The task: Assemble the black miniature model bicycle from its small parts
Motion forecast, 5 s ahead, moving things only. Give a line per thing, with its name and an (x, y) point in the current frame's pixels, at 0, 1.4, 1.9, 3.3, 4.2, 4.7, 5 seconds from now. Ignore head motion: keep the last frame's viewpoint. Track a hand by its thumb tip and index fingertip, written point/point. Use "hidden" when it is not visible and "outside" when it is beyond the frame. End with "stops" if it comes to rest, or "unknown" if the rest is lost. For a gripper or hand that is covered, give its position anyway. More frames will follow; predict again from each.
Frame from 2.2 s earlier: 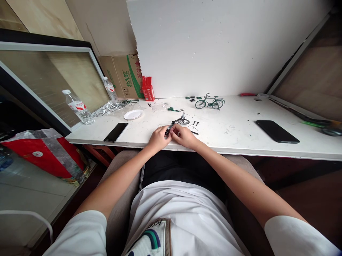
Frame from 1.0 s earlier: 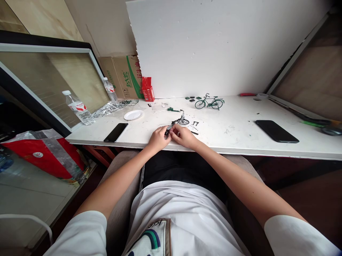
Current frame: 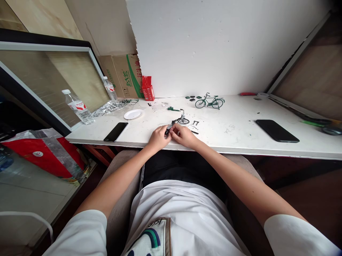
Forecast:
left hand: (168, 133)/(170, 128) (169, 133)/(172, 129) (170, 130)/(171, 127) (169, 130)/(170, 127) (169, 126)/(171, 128) (167, 124)/(167, 129) (167, 124)/(168, 127)

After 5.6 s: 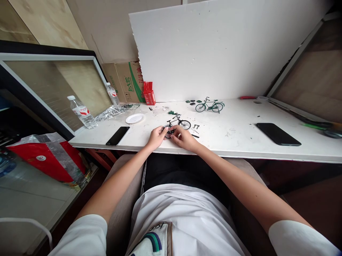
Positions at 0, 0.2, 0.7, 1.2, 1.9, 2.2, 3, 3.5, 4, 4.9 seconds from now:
black miniature model bicycle: (176, 125) (175, 125) (174, 125) (166, 120) (168, 121) (169, 122) (172, 125) (173, 125) stops
left hand: (169, 128)/(169, 131) (168, 127)/(168, 131) (167, 125)/(167, 129) (158, 121)/(159, 125) (160, 121)/(161, 126) (163, 123)/(163, 128) (167, 127)/(165, 132) (169, 128)/(167, 133) (168, 128)/(167, 132) (170, 131)/(169, 134)
right hand: (172, 137)/(170, 131) (172, 137)/(171, 130) (173, 138)/(169, 132) (194, 123)/(190, 123) (194, 125)/(193, 127) (185, 123)/(185, 125) (173, 134)/(174, 136) stops

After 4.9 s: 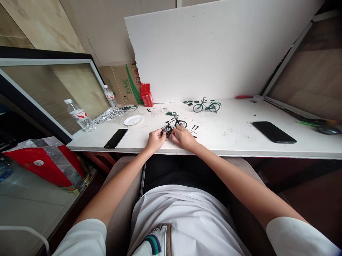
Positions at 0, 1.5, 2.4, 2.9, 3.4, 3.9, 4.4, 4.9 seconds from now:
left hand: (168, 132)/(167, 135) (169, 132)/(168, 134) (170, 135)/(169, 134) (170, 135)/(168, 133) (170, 135)/(167, 131) (170, 133)/(166, 129) stops

